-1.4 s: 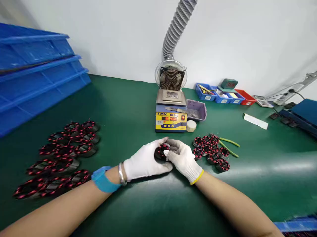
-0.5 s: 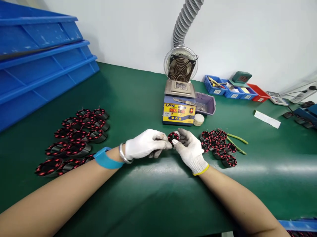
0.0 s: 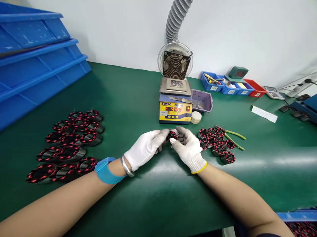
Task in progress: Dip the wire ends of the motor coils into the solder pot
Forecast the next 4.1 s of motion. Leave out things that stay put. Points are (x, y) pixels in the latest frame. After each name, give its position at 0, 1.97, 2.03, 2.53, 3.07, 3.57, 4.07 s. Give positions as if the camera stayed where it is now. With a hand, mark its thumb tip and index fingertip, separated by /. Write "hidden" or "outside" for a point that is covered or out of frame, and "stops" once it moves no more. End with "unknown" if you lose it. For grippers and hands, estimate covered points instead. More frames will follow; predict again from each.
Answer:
black motor coil with red windings: (172, 136) (173, 59) (173, 59) (155, 121) (184, 80) (185, 74) (184, 77)
left hand: (167, 132)/(164, 144) (169, 131)/(170, 134) (169, 130)/(169, 132) (160, 127)/(158, 116) (169, 132)/(165, 120) (170, 134)/(167, 122) (171, 134)/(168, 122)
right hand: (171, 140)/(176, 129) (178, 72)/(175, 62) (177, 71)/(175, 62) (154, 119)/(157, 112) (184, 79)/(186, 76) (182, 75)/(185, 74) (181, 79)/(186, 76)

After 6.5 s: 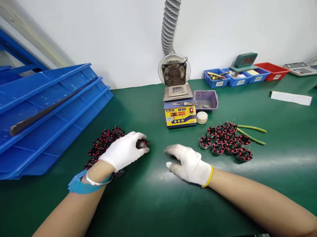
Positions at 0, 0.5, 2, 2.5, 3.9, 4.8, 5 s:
black motor coil with red windings: (142, 144) (169, 144) (173, 142) (172, 142) (177, 138) (190, 84) (190, 75)
left hand: (148, 147)/(146, 139) (173, 153)/(168, 133) (164, 142)/(163, 151) (168, 153)/(165, 162) unknown
right hand: (168, 165)/(165, 150) (169, 148)/(173, 140) (173, 147)/(176, 136) (173, 145)/(177, 135) (169, 144)/(178, 132) (186, 88)/(191, 83) (184, 81)/(190, 75)

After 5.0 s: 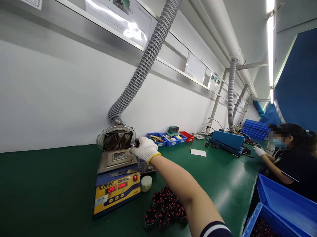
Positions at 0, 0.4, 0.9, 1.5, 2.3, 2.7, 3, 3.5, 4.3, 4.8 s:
black motor coil with red windings: (135, 146) (126, 143) (122, 145) (122, 143) outside (126, 150) (125, 146) (123, 150) (136, 146) outside
right hand: (128, 151)/(134, 144) (125, 149)/(128, 142) (122, 151)/(123, 145) (119, 148)/(122, 144) outside (123, 154)/(128, 147) (122, 151)/(125, 143) (120, 154)/(122, 145) (134, 147)/(139, 141) outside/(188, 230)

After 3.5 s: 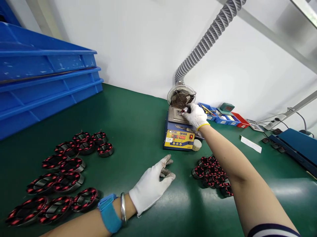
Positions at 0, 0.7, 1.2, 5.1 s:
black motor coil with red windings: (186, 111) (201, 111) (230, 219) hidden
bunch of black and red motor coils: (221, 184) (221, 184) (221, 184) outside
right hand: (184, 113)/(186, 106) (201, 112)/(204, 107) (235, 217)/(234, 208) outside

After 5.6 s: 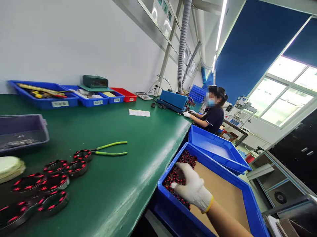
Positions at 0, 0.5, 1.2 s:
right hand: (176, 186)/(177, 165) (81, 214)/(97, 162) (36, 227)/(32, 171)

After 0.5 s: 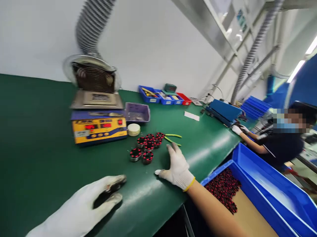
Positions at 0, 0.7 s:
right hand: (155, 175)/(166, 145) (140, 168)/(143, 137)

